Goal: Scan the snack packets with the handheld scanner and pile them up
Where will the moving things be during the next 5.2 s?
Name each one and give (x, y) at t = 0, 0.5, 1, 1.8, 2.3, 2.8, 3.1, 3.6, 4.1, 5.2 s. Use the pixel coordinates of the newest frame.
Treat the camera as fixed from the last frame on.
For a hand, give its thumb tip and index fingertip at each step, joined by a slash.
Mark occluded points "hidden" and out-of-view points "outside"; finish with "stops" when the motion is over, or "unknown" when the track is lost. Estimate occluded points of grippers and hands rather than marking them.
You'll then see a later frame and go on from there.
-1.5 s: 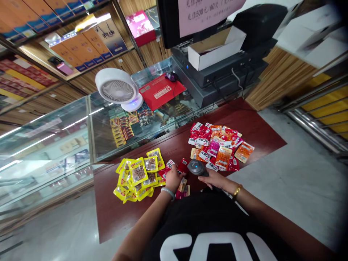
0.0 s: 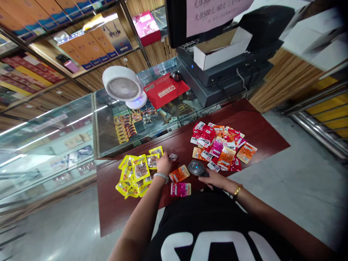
handheld barcode scanner: (197, 169) (197, 169) (201, 168) (198, 170) (202, 171) (202, 173) (199, 176) (204, 170) (221, 162) (165, 170)
red snack packet: (172, 157) (185, 154) hidden hidden hidden hidden hidden hidden hidden hidden
orange snack packet: (179, 174) (179, 174) (179, 174) (186, 164) (214, 138) (214, 138) (214, 138) (214, 138) hidden hidden
magenta snack packet: (181, 189) (181, 189) (181, 189) (181, 189) (181, 189) (184, 188) (183, 172) (191, 161) hidden (224, 142)
left hand: (174, 160)/(169, 157) (183, 147)/(183, 148) (193, 145)/(190, 142) (183, 171)/(179, 164) (201, 144)/(196, 137) (179, 189)/(180, 180) (181, 177)/(177, 172) (188, 164)/(186, 162) unknown
right hand: (198, 179)/(197, 176) (197, 180)/(195, 175) (201, 178)/(200, 174) (199, 180)/(196, 174) (202, 180)/(201, 175) (204, 183)/(204, 181) (201, 186)/(199, 181) (205, 180)/(205, 177) (219, 169)/(221, 173) (163, 180)/(169, 179)

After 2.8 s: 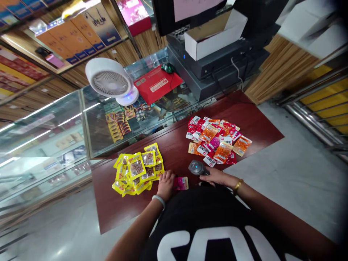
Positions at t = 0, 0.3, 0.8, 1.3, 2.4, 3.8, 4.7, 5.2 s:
handheld barcode scanner: (198, 168) (195, 171) (200, 165) (216, 156) (160, 167) (175, 145) (176, 149) (174, 154)
magenta snack packet: (180, 183) (179, 168) (187, 157) hidden (219, 135) stops
yellow snack packet: (153, 152) (153, 152) (153, 152) (153, 152) (147, 157) (164, 137) stops
yellow snack packet: hidden hidden hidden hidden hidden (149, 152) (167, 157) hidden
yellow snack packet: hidden hidden hidden hidden hidden hidden (167, 145) (174, 143)
left hand: (176, 185)/(176, 176) (177, 173)/(173, 168) (184, 159)/(181, 158) unknown
right hand: (200, 178)/(200, 176) (196, 181)/(194, 176) (201, 175)/(200, 172) (214, 164)/(216, 167) (158, 178)/(165, 176) (172, 153)/(177, 156) (174, 156)/(179, 159) (173, 161)/(178, 164)

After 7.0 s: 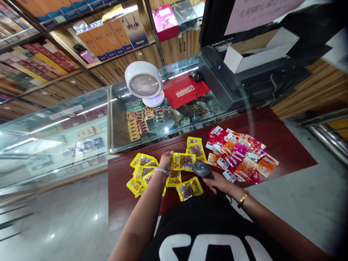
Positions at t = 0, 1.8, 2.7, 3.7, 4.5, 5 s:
handheld barcode scanner: (202, 170) (201, 171) (203, 172) (202, 178) (178, 181) (179, 177)
yellow snack packet: (183, 162) (207, 147) stops
yellow snack packet: (173, 178) (192, 156) (202, 156) (202, 156) hidden hidden
yellow snack packet: (185, 191) (185, 191) (187, 175) (191, 161) (199, 162) (199, 162)
yellow snack packet: hidden (153, 179) (153, 179) (153, 179) (152, 181) (161, 177)
left hand: (176, 150)/(174, 155) (189, 157)/(184, 152) (185, 172)/(181, 172) (189, 161)/(186, 162) (155, 185)/(146, 185) (166, 179)/(164, 177)
right hand: (203, 180)/(205, 179) (202, 181)/(203, 181) (204, 182)/(206, 182) (204, 189)/(203, 186) (180, 193)/(179, 187) (178, 188)/(177, 180)

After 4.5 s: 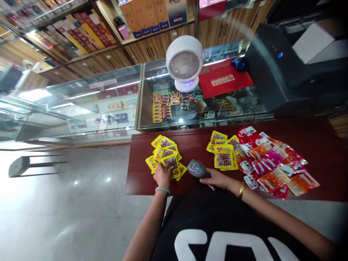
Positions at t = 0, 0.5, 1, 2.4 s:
handheld barcode scanner: (198, 170) (200, 166) (209, 160) (199, 165)
yellow snack packet: (170, 162) (181, 161) (190, 158) (204, 144)
yellow snack packet: hidden (168, 156) (168, 156) (182, 153)
left hand: (172, 167)/(163, 164) (184, 165)/(182, 162) (195, 156)/(192, 154) (179, 153)/(179, 152)
right hand: (200, 181)/(197, 175) (199, 176)/(197, 168) (205, 166)/(209, 168) (197, 174)/(196, 167)

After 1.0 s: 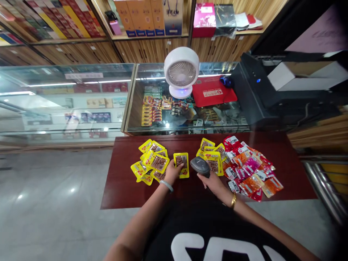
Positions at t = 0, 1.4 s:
handheld barcode scanner: (201, 167) (191, 172)
yellow snack packet: (181, 165) (196, 151)
yellow snack packet: (158, 162) (174, 159)
left hand: (186, 163)/(183, 160) (171, 160)/(170, 158)
right hand: (197, 173)/(200, 175) (189, 181)/(188, 174)

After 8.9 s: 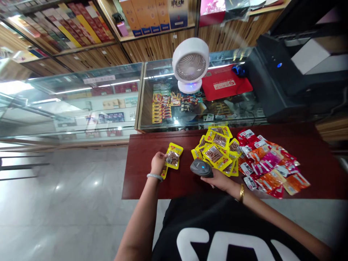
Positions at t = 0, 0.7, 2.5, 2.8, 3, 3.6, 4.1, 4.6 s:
handheld barcode scanner: hidden (200, 170) hidden hidden (210, 166) (228, 173) (233, 178) (219, 187)
yellow snack packet: (173, 155) (207, 149) hidden hidden hidden hidden hidden hidden
yellow snack packet: (163, 171) (163, 171) (163, 171) (163, 171) (163, 171) (163, 171) (205, 169) (202, 171)
left hand: (167, 155)/(165, 158) (197, 147)/(196, 148) (200, 157)/(205, 149) unknown

